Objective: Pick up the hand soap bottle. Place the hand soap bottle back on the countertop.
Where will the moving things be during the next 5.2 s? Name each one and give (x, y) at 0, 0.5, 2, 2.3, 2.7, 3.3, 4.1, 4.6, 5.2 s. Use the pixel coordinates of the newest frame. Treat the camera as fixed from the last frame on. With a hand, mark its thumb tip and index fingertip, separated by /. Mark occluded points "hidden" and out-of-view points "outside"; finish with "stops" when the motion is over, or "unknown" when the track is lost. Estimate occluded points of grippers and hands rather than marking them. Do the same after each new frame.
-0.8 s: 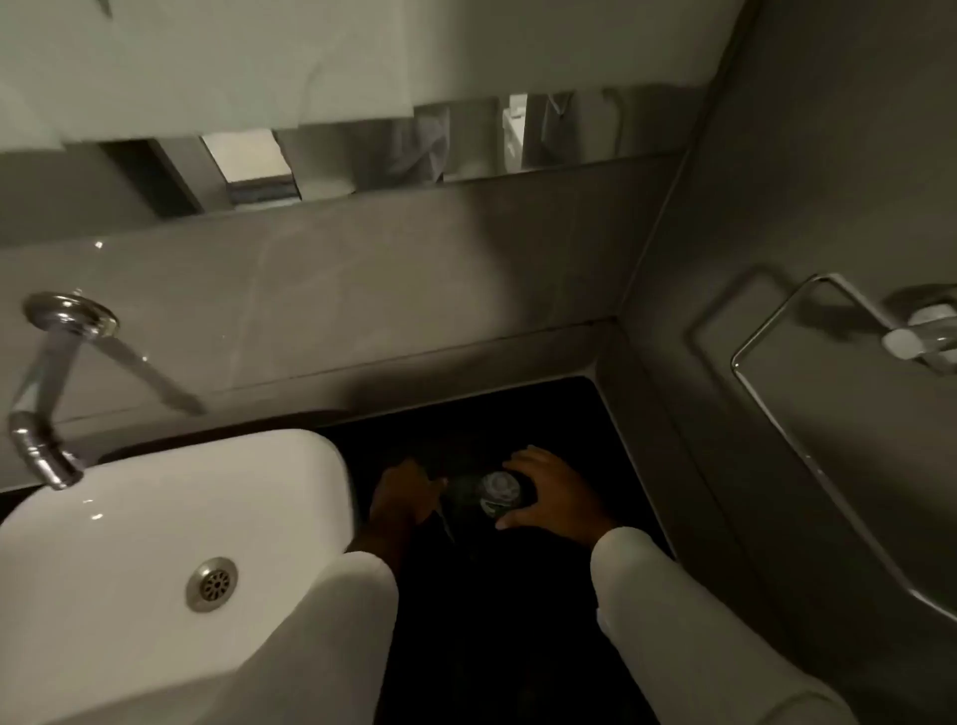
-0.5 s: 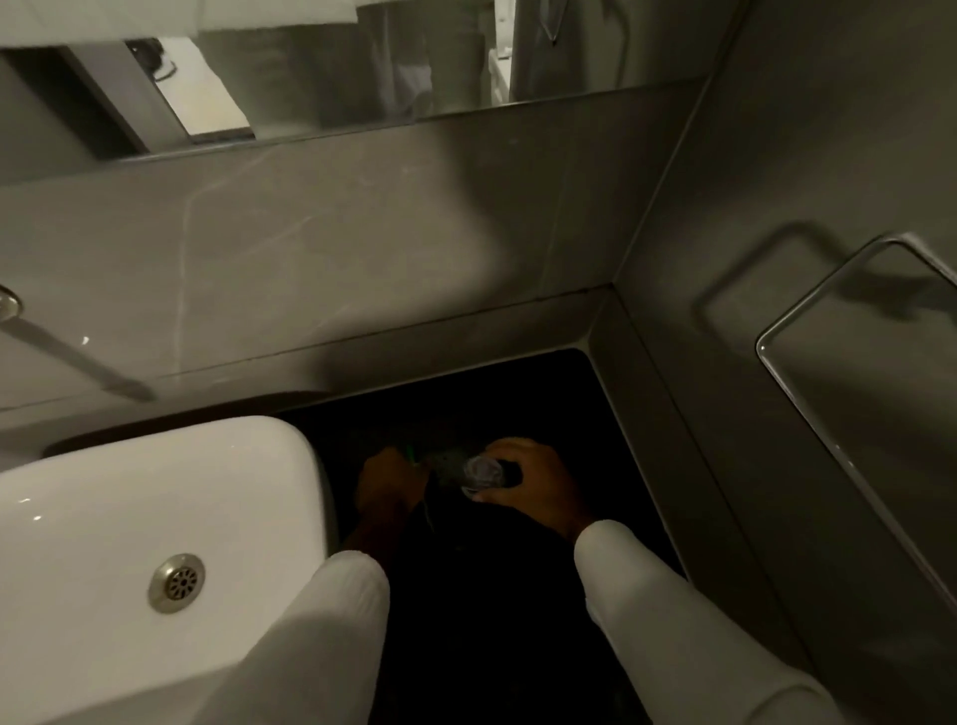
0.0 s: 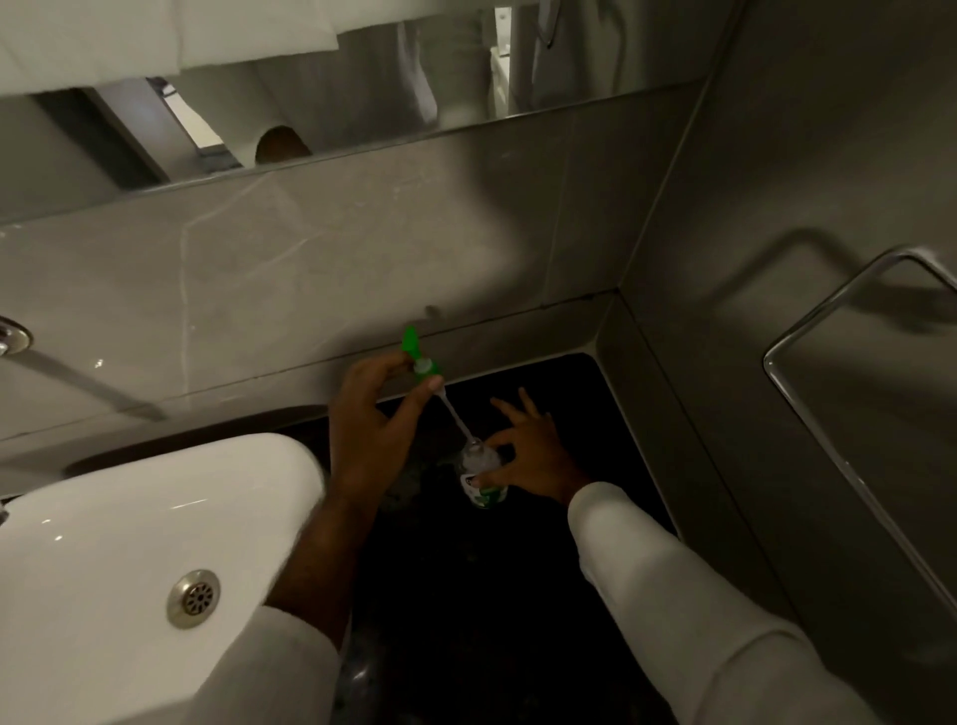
green soap pump with tube: (423, 366) (468, 418) (479, 442) (480, 435) (483, 437) (472, 434) (477, 436) (477, 454) (474, 457)
left hand: (434, 381)/(418, 358) (466, 439)/(461, 415) (491, 472)/(475, 416) (481, 463)/(475, 437) (477, 463)/(471, 423) (480, 454)/(475, 430) (483, 457)/(476, 434) (496, 476)/(492, 449) (479, 438)/(475, 430)

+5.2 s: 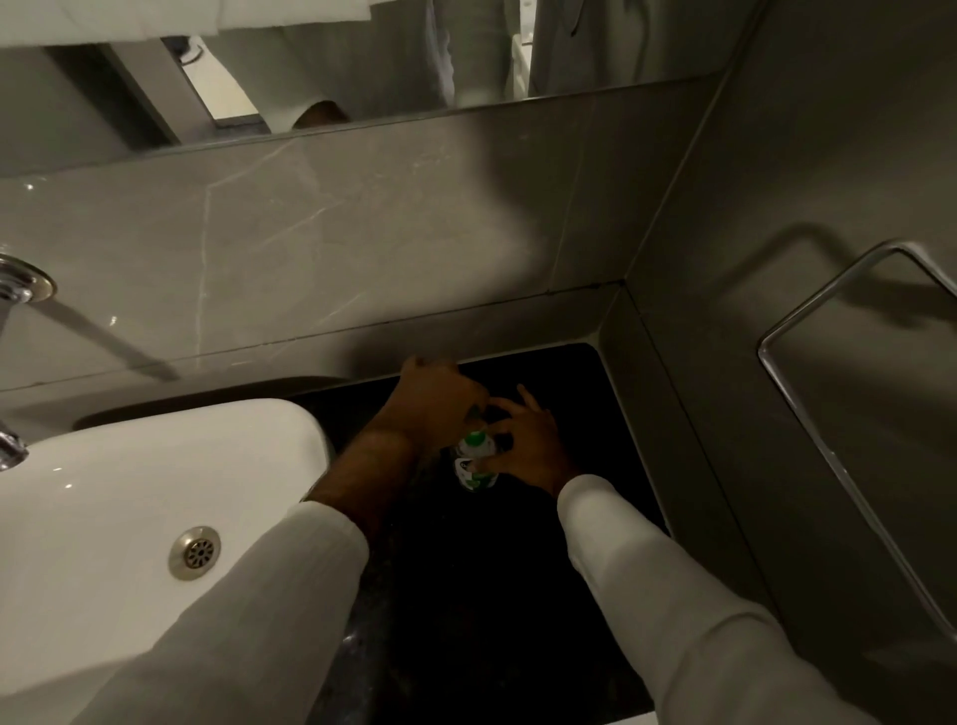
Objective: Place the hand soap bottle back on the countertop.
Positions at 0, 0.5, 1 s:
green soap pump with tube: (476, 433) (471, 438) (478, 463)
left hand: (481, 415)/(477, 408) (483, 416)/(461, 425) (490, 445)/(471, 449)
right hand: (470, 466)/(475, 441) (470, 472)/(474, 444) (471, 487)/(474, 454)

